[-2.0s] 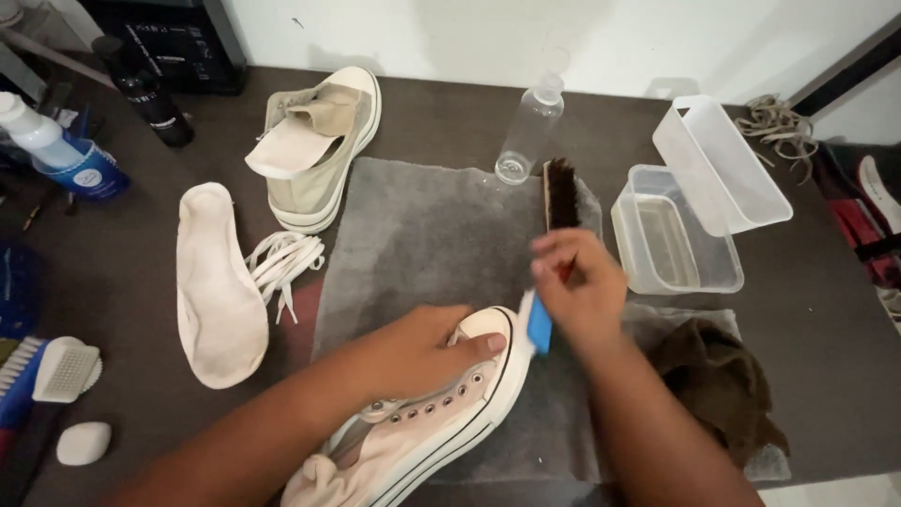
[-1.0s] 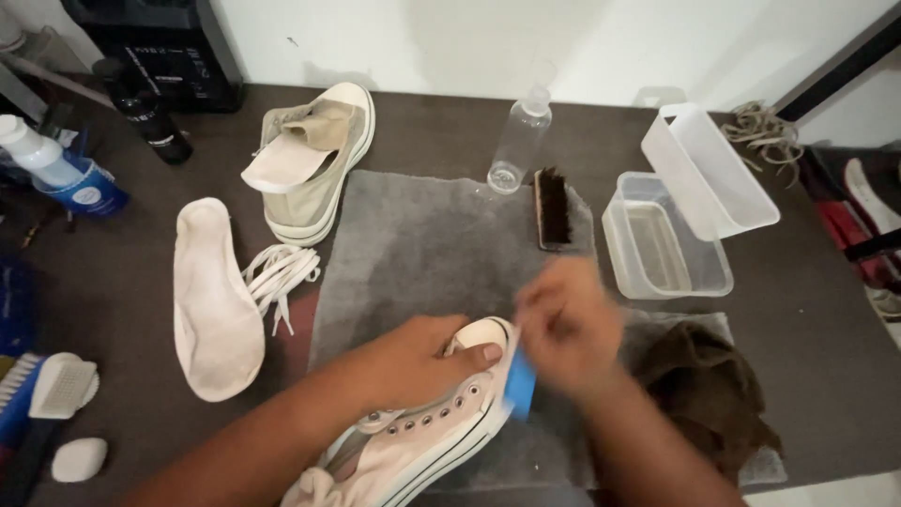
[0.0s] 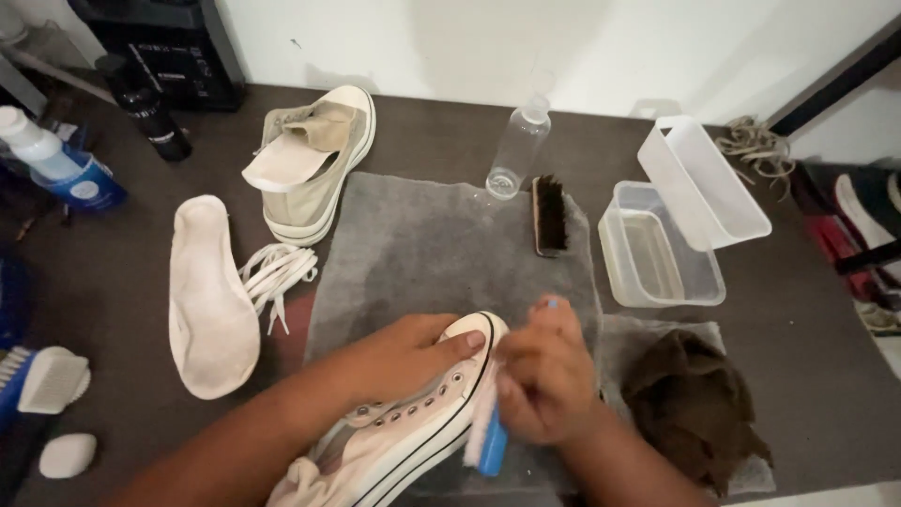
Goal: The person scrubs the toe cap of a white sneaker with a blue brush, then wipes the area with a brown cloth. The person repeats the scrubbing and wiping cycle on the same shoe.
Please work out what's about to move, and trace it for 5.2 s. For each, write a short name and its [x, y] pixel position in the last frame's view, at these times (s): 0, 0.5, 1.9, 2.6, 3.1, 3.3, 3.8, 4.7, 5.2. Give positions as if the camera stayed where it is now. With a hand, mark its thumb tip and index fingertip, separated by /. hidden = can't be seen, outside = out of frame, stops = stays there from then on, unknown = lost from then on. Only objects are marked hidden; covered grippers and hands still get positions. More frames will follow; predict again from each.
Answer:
small blue brush with red handle: [493, 422] [532, 340] [479, 439] [502, 395] [489, 421] [535, 332] [492, 427] [523, 387] [529, 332]
left hand: [482, 331]/[478, 350] [482, 331]/[475, 357] [477, 326]/[471, 353] [477, 324]/[469, 353] [477, 328]/[465, 356] [485, 324]/[472, 348] [487, 331]/[465, 356] stops
right hand: [496, 380]/[518, 388] [555, 293]/[563, 317] [476, 407]/[504, 405] [510, 349]/[519, 349] [504, 362]/[504, 373] [537, 286]/[557, 313] [487, 384]/[511, 395] [490, 343]/[504, 349] [515, 278]/[524, 300]

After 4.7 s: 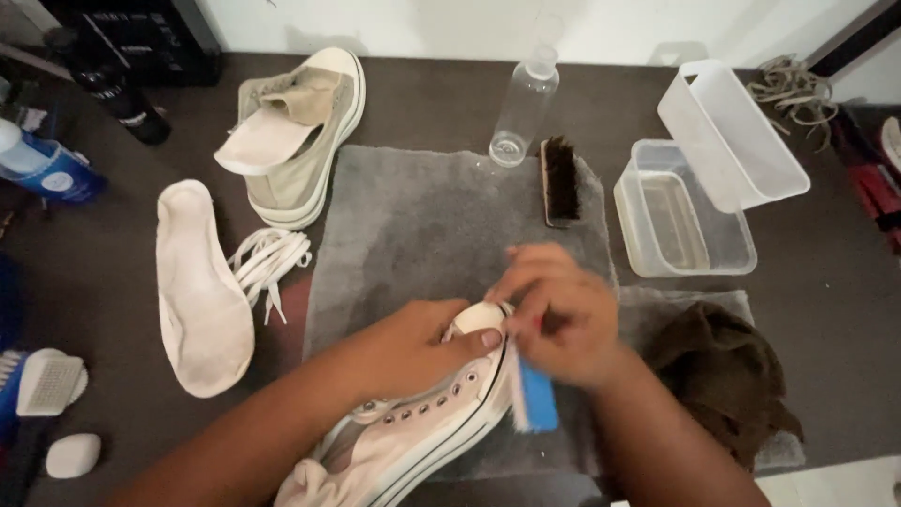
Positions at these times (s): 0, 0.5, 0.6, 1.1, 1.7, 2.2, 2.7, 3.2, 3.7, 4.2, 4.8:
small blue brush with red handle: [532, 377] [539, 313] [531, 376] [540, 322] [537, 337] [519, 389] [570, 300] [535, 241] [511, 260] [494, 251] [494, 251]
left hand: [497, 325]/[471, 349] [498, 326]/[472, 349] [498, 324]/[471, 348] [496, 324]/[474, 345] [494, 322]/[476, 339] [494, 322]/[473, 341] [489, 312]/[487, 328] [486, 318]/[486, 328] [478, 313]/[481, 326] [479, 310]/[479, 344] [475, 312]/[486, 340]
right hand: [495, 330]/[511, 334] [522, 256]/[532, 279] [492, 326]/[511, 335] [528, 261]/[538, 286] [549, 274]/[557, 290] [519, 337]/[532, 348] [600, 246]/[582, 266] [549, 246]/[549, 243] [531, 288]/[532, 273] [728, 355]/[770, 335] [761, 406]/[813, 353]

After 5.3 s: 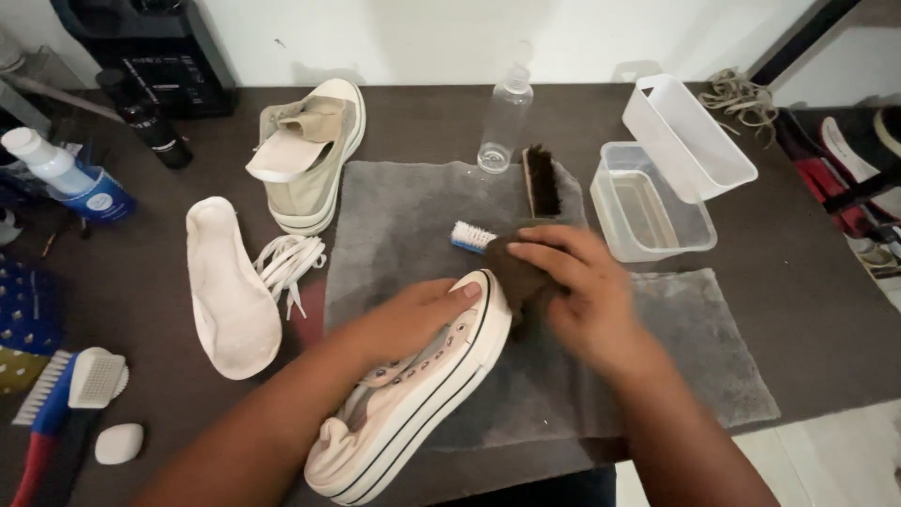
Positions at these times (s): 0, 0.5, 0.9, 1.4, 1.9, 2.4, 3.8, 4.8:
white sneaker with black sole stripes: [411, 387] [404, 388] [394, 376] [400, 375] [394, 380] [395, 379] [388, 394] [405, 378]
brown cloth: [524, 270] [490, 264] [496, 283] [507, 410] [505, 297] [492, 312] [462, 353] [674, 340]
left hand: [487, 284]/[488, 305] [473, 269]/[479, 290] [448, 256]/[478, 292] [443, 256]/[474, 279] [456, 252]/[476, 279] [457, 255]/[476, 283] [458, 270]/[477, 302] [450, 256]/[475, 303]
right hand: [560, 289]/[514, 246] [486, 281]/[476, 249] [472, 357]/[465, 331] [565, 399]/[569, 368] [498, 298]/[505, 264] [475, 293]/[488, 278] [455, 432]/[450, 387] [633, 340]/[671, 312]

